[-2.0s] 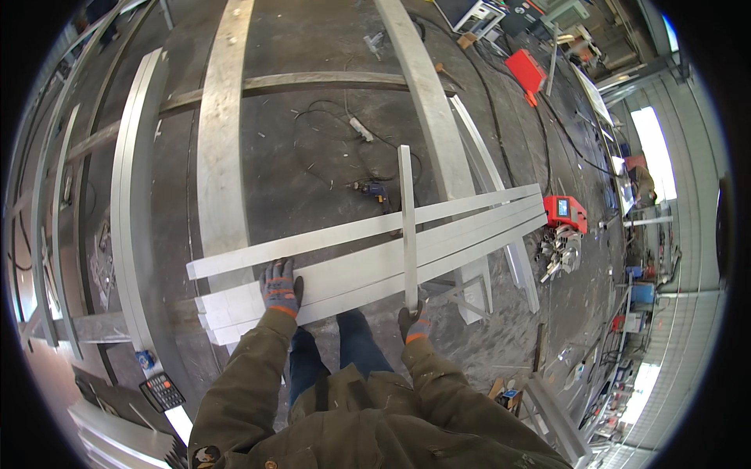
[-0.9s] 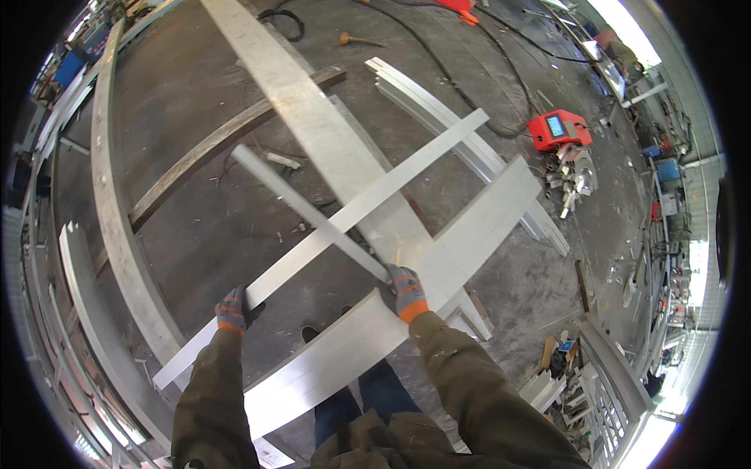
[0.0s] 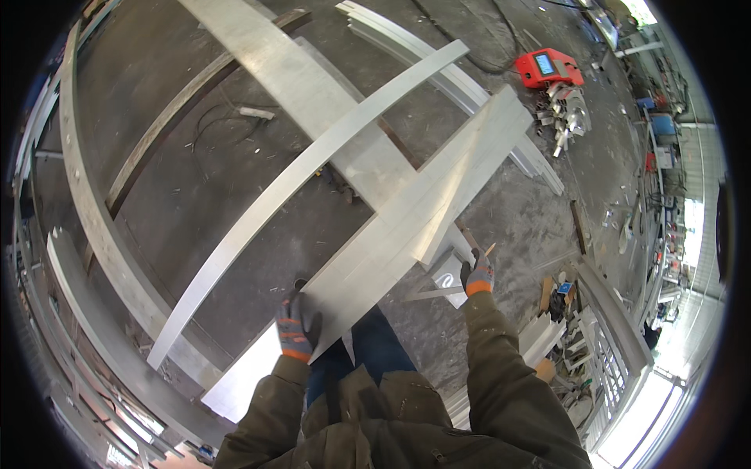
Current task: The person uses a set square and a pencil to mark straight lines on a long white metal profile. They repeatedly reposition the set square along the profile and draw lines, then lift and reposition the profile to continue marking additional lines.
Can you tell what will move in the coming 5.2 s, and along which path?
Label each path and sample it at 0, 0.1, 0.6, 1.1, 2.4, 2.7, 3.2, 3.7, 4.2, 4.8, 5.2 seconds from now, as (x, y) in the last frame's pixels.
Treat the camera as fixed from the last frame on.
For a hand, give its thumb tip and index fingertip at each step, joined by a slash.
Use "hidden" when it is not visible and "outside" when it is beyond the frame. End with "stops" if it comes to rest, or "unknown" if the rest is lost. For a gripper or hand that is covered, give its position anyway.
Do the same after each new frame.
long white metal profile: (293, 176) (293, 176) (293, 176) (293, 176) (273, 227) (226, 265) stops
triangular metal set square: (444, 285) (442, 285) (448, 310) (221, 409) (178, 325) (178, 350) (178, 379) (168, 359) (168, 342) stops
orange pencil: (488, 251) (480, 245) (400, 287) (260, 343) (300, 163) (239, 264) (229, 325) (224, 330) (193, 316) (198, 320) (200, 319)
left hand: (315, 314)/(299, 292) (327, 323)/(313, 303) (343, 338)/(324, 325) (279, 364)/(275, 347) (225, 323)/(210, 307) (239, 344)/(223, 326) (253, 363)/(234, 351) (219, 357)/(181, 337) (207, 350)/(184, 329) stops
right hand: (465, 260)/(473, 248) (464, 265)/(469, 252) (470, 295)/(469, 294) (276, 379)/(263, 362) (316, 199)/(294, 180) (250, 293)/(238, 282) (231, 340)/(240, 341) (225, 345)/(220, 335) (200, 326)/(191, 316) stops

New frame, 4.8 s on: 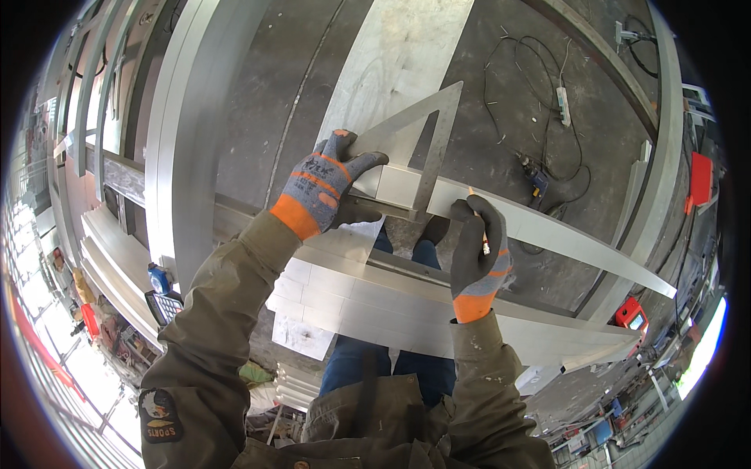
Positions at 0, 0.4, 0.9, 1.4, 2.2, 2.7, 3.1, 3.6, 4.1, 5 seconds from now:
triangular metal set square: (405, 164) (407, 164) (403, 164) (403, 165) (406, 164) (407, 164) (407, 165) (407, 170) (441, 176) (443, 175)
orange pencil: (480, 219) (477, 219) (478, 219) (478, 219) (474, 218) (458, 214) (454, 212) (478, 246) (510, 236) (495, 231)
left hand: (375, 212)/(383, 159) (378, 214)/(383, 160) (374, 213)/(385, 159) (375, 213)/(387, 158) (374, 210)/(385, 160) (378, 212)/(385, 161) (377, 212)/(386, 160) (383, 222)/(389, 154) (416, 227)/(415, 168) (419, 228)/(414, 167)
right hand: (475, 219)/(472, 199) (466, 219)/(469, 201) (468, 220)/(468, 200) (467, 220)/(470, 199) (464, 218)/(471, 198) (448, 212)/(455, 198) (444, 215)/(448, 196) (475, 241)/(474, 233) (511, 232)/(507, 222) (492, 230)/(494, 216)

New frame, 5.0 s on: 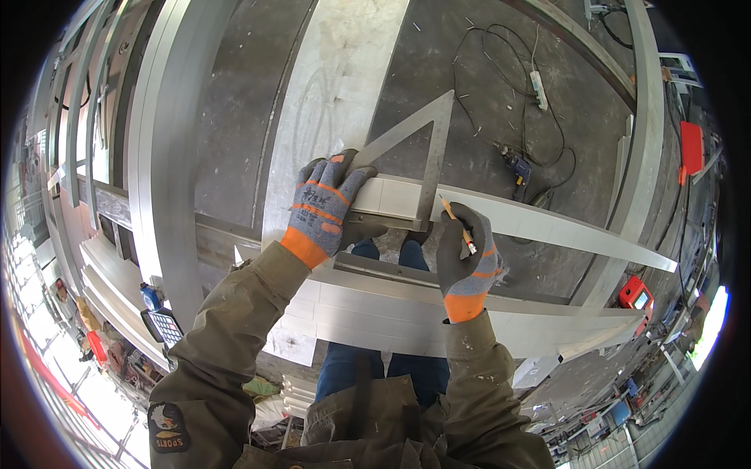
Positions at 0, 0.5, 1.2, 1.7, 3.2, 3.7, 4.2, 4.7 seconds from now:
triangular metal set square: (400, 174) (400, 174) (400, 175) (401, 175) (438, 183) stops
orange pencil: (458, 224) (456, 222) (456, 221) (482, 258) (497, 232) stops
left hand: (382, 229)/(370, 169) (382, 231)/(369, 171) (379, 229)/(367, 172) (383, 229)/(372, 169) (421, 240)/(410, 181) stops
right hand: (455, 222)/(455, 209) (447, 222)/(452, 208) (448, 218)/(452, 205) (481, 254)/(481, 242) (491, 231)/(495, 218) stops

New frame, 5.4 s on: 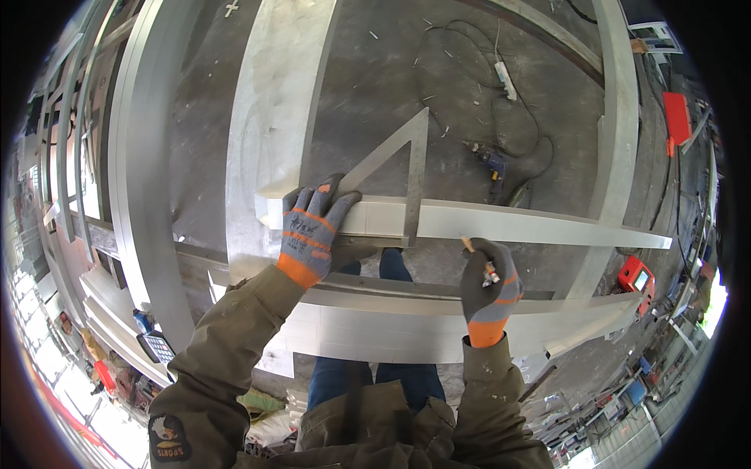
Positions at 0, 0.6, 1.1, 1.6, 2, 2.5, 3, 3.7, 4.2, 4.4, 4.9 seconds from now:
triangular metal set square: (384, 193) (405, 196) (412, 194) (419, 195) (428, 195) (421, 194) stops
orange pencil: (480, 259) (489, 242) (485, 240) (493, 237) (494, 235) (492, 235) (488, 234) (479, 236) stops
left hand: (369, 249)/(357, 195) (388, 251)/(378, 195) (396, 249)/(388, 196) (400, 247)/(392, 194) (401, 246)/(397, 194) (401, 248)/(397, 192) (397, 245)/(395, 193) stops
right hand: (473, 256)/(476, 246) (490, 240)/(484, 229) (485, 239)/(485, 226) (495, 234)/(490, 226) (496, 232)/(489, 225) (494, 231)/(488, 224) (489, 231)/(487, 221) (472, 239)/(475, 223) (479, 236)/(482, 221) stops

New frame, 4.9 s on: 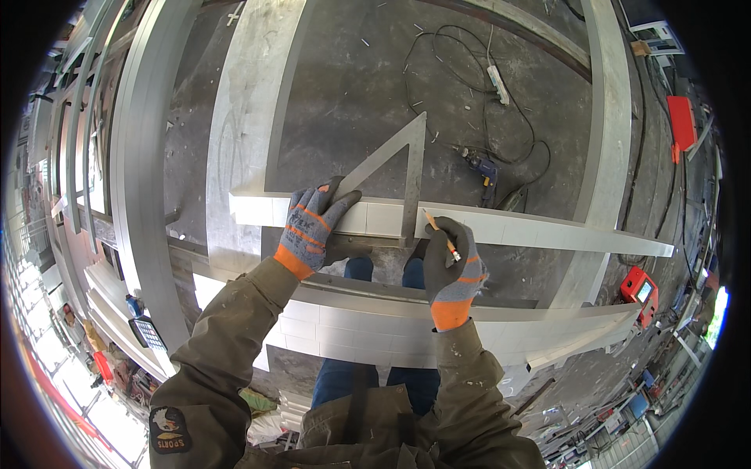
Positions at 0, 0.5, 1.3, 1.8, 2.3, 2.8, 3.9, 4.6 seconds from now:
triangular metal set square: (381, 196) (382, 196) (311, 176) (313, 173) (390, 202) (425, 198) (419, 199) (419, 198)
orange pencil: (441, 234) (435, 234) (395, 253) (394, 250) (479, 260) (498, 248) (476, 241) (484, 258)
left hand: (357, 245)/(358, 193) (360, 245)/(359, 193) (312, 234)/(286, 181) (315, 232)/(288, 178) (372, 257)/(359, 203) (409, 250)/(403, 196) (400, 253)/(397, 197) (399, 253)/(396, 198)
right hand: (438, 236)/(440, 222) (429, 236)/(432, 223) (387, 254)/(388, 242) (387, 252)/(388, 238) (475, 259)/(476, 248) (498, 246)/(495, 234) (470, 241)/(474, 225) (478, 254)/(482, 240)

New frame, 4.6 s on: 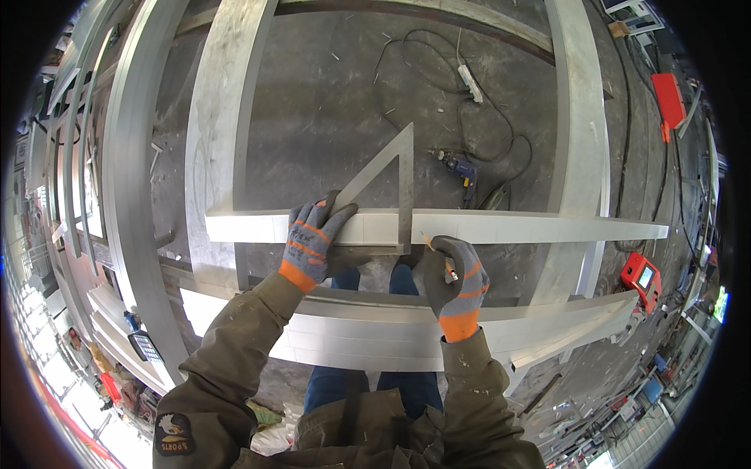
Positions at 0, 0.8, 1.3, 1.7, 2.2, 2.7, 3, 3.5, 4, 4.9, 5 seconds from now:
long white metal profile: (444, 226) (444, 226) (444, 226) (444, 226) (444, 226) (444, 226) (450, 228) (441, 230) (410, 232) stops
triangular metal set square: (377, 205) (409, 204) (412, 207) (416, 209) (415, 208) (413, 207) (419, 207) (351, 207) (356, 212) (368, 210) (369, 211)
orange pencil: (441, 259) (483, 236) (476, 241) (472, 241) (469, 242) (497, 259) (553, 206) (488, 208) (480, 216) stops
left hand: (363, 259)/(353, 207) (395, 260)/(386, 207) (395, 262)/(387, 212) (397, 261)/(388, 214) (399, 263)/(387, 215) (399, 262)/(387, 212) (393, 253)/(390, 209) (337, 258)/(328, 209) (341, 261)/(331, 210) (349, 263)/(343, 210) (349, 263)/(344, 211)
right hand: (436, 255)/(437, 241) (485, 232)/(480, 223) (474, 239)/(474, 227) (471, 240)/(471, 228) (467, 241)/(468, 228) (494, 252)/(491, 240) (526, 241)/(543, 208) (490, 247)/(483, 218) (461, 254)/(468, 220) stops

